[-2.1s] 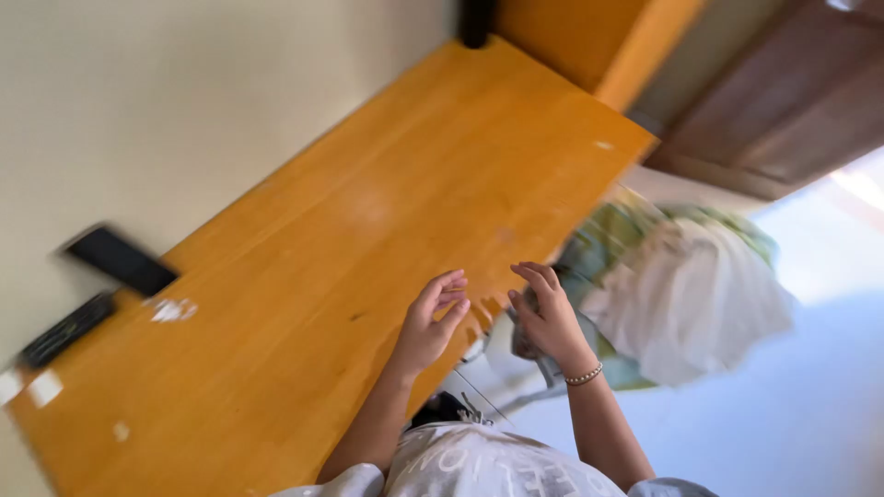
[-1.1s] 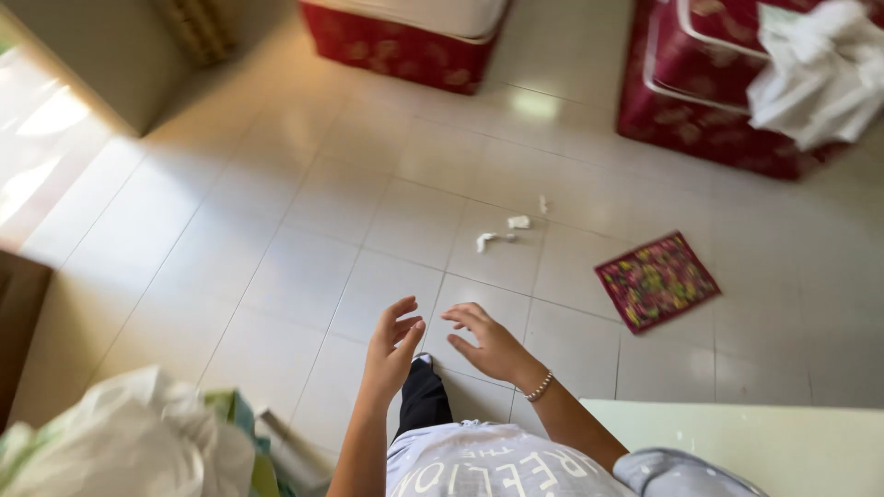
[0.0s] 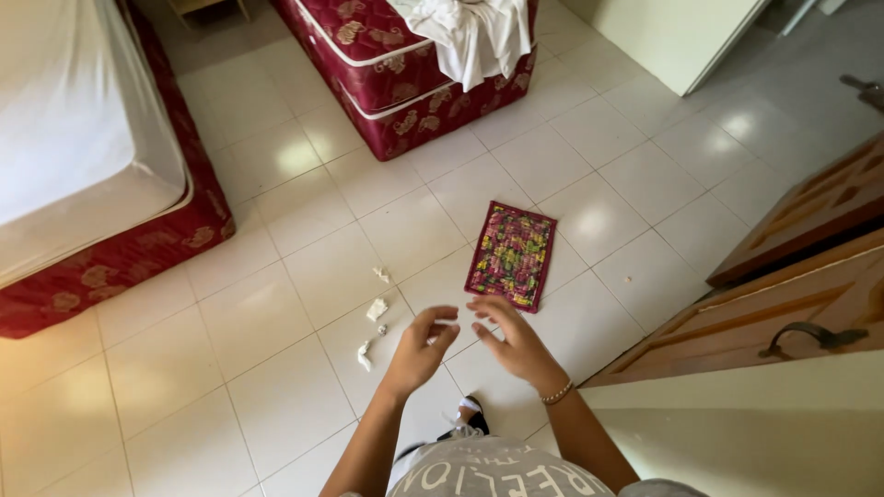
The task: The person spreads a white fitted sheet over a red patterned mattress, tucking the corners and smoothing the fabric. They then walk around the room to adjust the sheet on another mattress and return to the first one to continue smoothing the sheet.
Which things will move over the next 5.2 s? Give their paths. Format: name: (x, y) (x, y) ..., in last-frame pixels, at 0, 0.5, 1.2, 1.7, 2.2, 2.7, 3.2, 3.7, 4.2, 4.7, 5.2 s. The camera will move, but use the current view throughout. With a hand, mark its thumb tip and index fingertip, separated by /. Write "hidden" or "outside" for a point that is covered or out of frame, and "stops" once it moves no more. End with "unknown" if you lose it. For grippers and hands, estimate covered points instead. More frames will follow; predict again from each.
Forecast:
left hand: (455, 329)/(454, 311) (460, 176)/(453, 161) (504, 52)/(506, 53) outside outside outside outside outside outside outside/(371, 1) (277, 24)/(270, 29)
right hand: (473, 329)/(468, 308) (549, 180)/(569, 154) (544, 65)/(542, 57) outside outside outside outside outside outside outside outside

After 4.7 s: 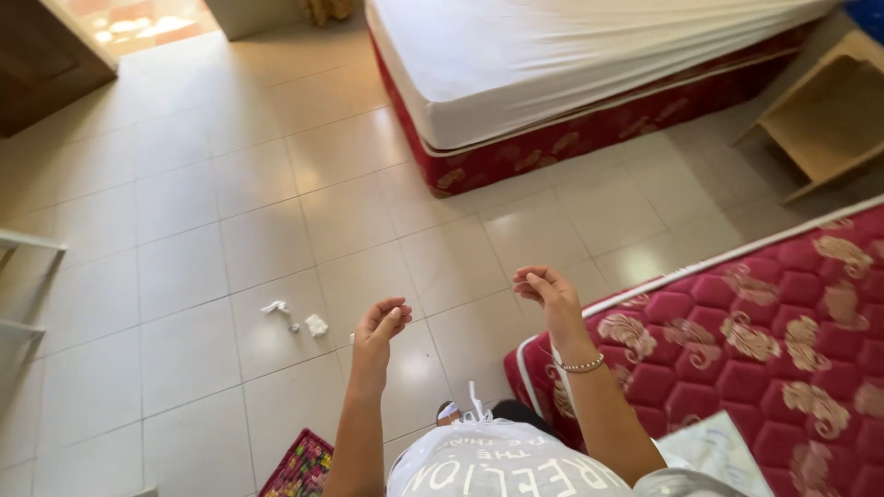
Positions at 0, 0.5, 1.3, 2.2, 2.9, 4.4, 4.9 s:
left hand: (394, 310)/(403, 301) (349, 182)/(355, 176) (289, 48)/(295, 48) outside outside outside (410, 16)/(410, 23)
right hand: (534, 276)/(523, 273) (448, 145)/(439, 148) (362, 23)/(357, 28) outside outside outside (402, 17)/(402, 20)

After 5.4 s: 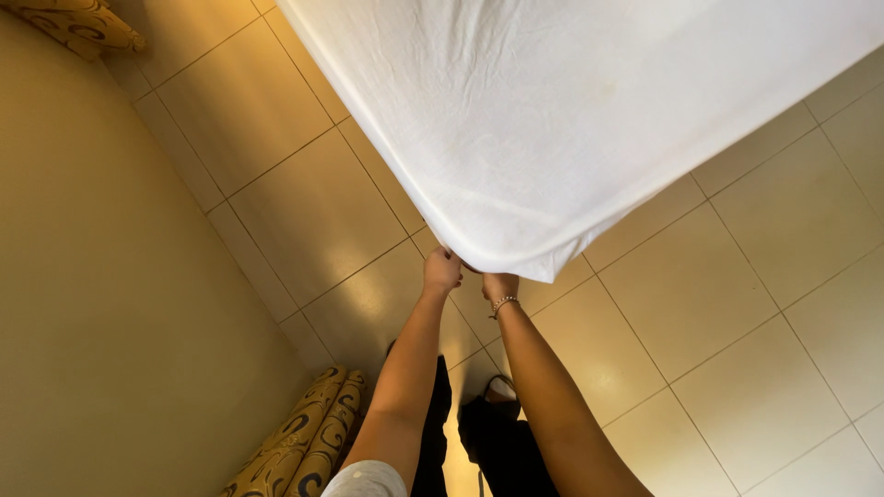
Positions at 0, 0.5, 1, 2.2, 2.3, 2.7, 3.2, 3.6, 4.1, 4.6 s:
white fitted sheet: (546, 104) (554, 73) outside stops
left hand: (459, 249)/(460, 260) (464, 252)/(466, 258) (418, 319)/(429, 321) outside outside outside outside outside outside outside
right hand: (483, 251)/(485, 274) (485, 260)/(487, 262) (451, 302)/(461, 277) outside outside outside outside outside outside outside

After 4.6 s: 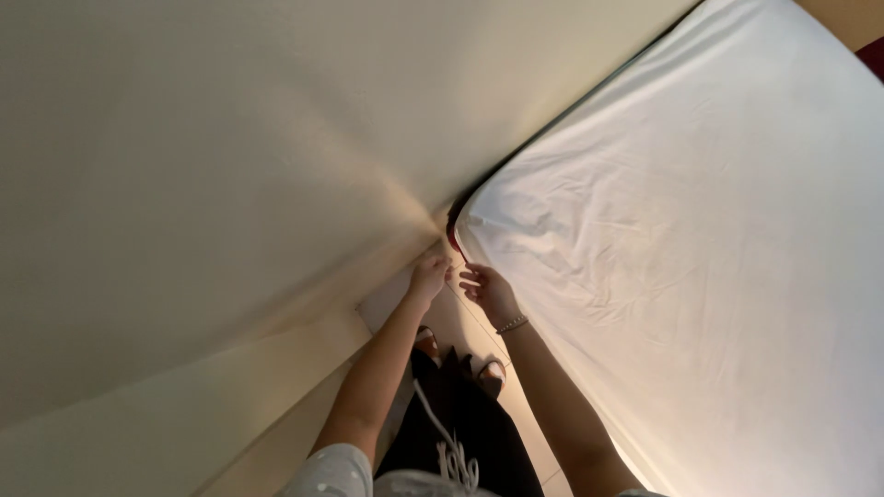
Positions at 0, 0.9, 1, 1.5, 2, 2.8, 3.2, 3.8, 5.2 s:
white fitted sheet: (704, 255) (654, 187) (649, 186) (651, 198) (659, 219) (595, 222) (585, 232) (580, 226) (632, 289)
left hand: (447, 261)/(452, 265) (444, 216)/(439, 210) (444, 216)/(438, 210) (444, 221)/(445, 219) (447, 222)/(450, 222) (400, 256)/(393, 255) (397, 253)/(410, 248) (397, 241)/(392, 246) (492, 407)/(497, 391)
right hand: (481, 268)/(467, 267) (447, 250)/(444, 256) (447, 249)/(448, 255) (435, 269)/(455, 240) (430, 281)/(453, 250) (392, 280)/(408, 253) (391, 276)/(400, 251) (393, 282)/(399, 258) outside/(608, 493)

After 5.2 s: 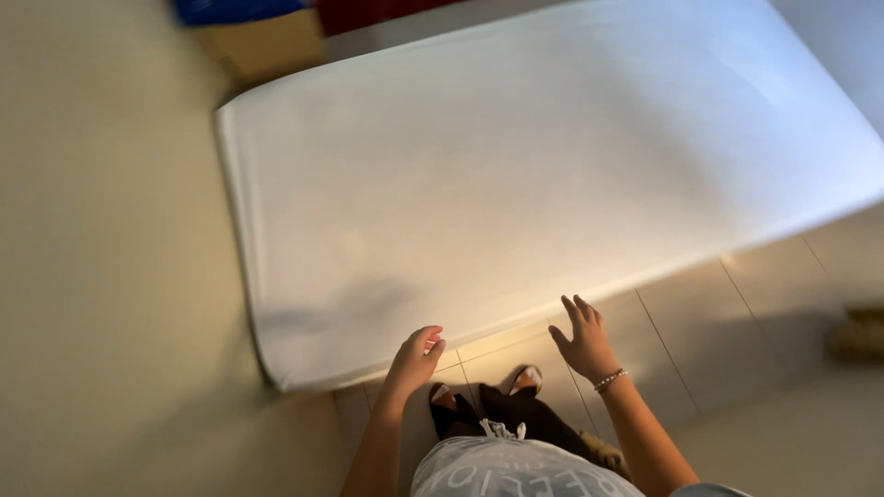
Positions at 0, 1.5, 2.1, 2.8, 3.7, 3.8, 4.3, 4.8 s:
left hand: (443, 341)/(441, 330) outside outside outside outside outside outside outside
right hand: (550, 331)/(563, 298) outside outside outside outside outside outside outside

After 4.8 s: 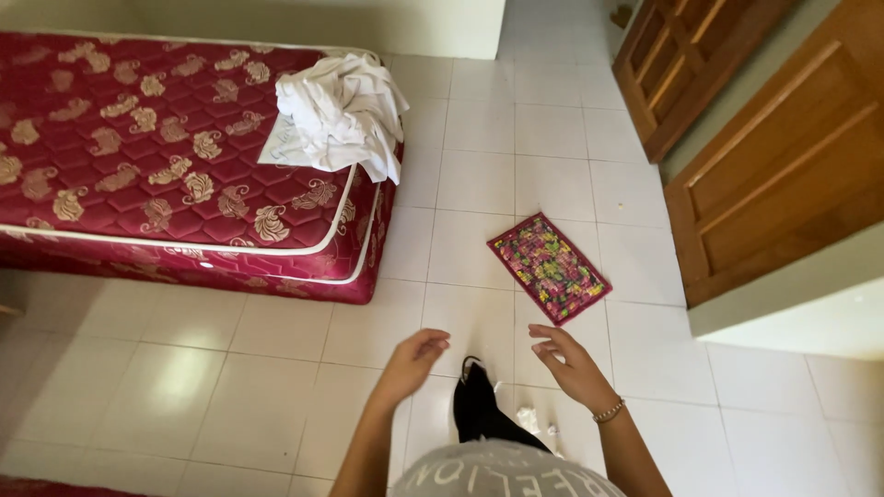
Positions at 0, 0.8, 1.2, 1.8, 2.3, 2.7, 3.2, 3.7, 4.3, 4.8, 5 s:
crumpled white sheet: (345, 113) (345, 113) (345, 113) (360, 134) (335, 53) (327, 33) (304, 41) (330, 86) (320, 45) (323, 55) (328, 67)
left hand: (443, 345)/(447, 338) (378, 180)/(380, 183) (351, 134)/(350, 137) (342, 152)/(336, 170) (241, 36)/(239, 40) (236, 23)/(224, 23) (70, 99)/(61, 100) (287, 80)/(267, 68) outside/(270, 3) (289, 60)/(293, 73) (282, 43)/(284, 48)
right hand: (537, 349)/(531, 329) (466, 149)/(458, 148) (411, 91)/(404, 91) (391, 39)/(385, 44) (342, 68)/(327, 59) (285, 9)/(280, 6) outside (284, 12)/(276, 20) (303, 8)/(287, 23) outside outside

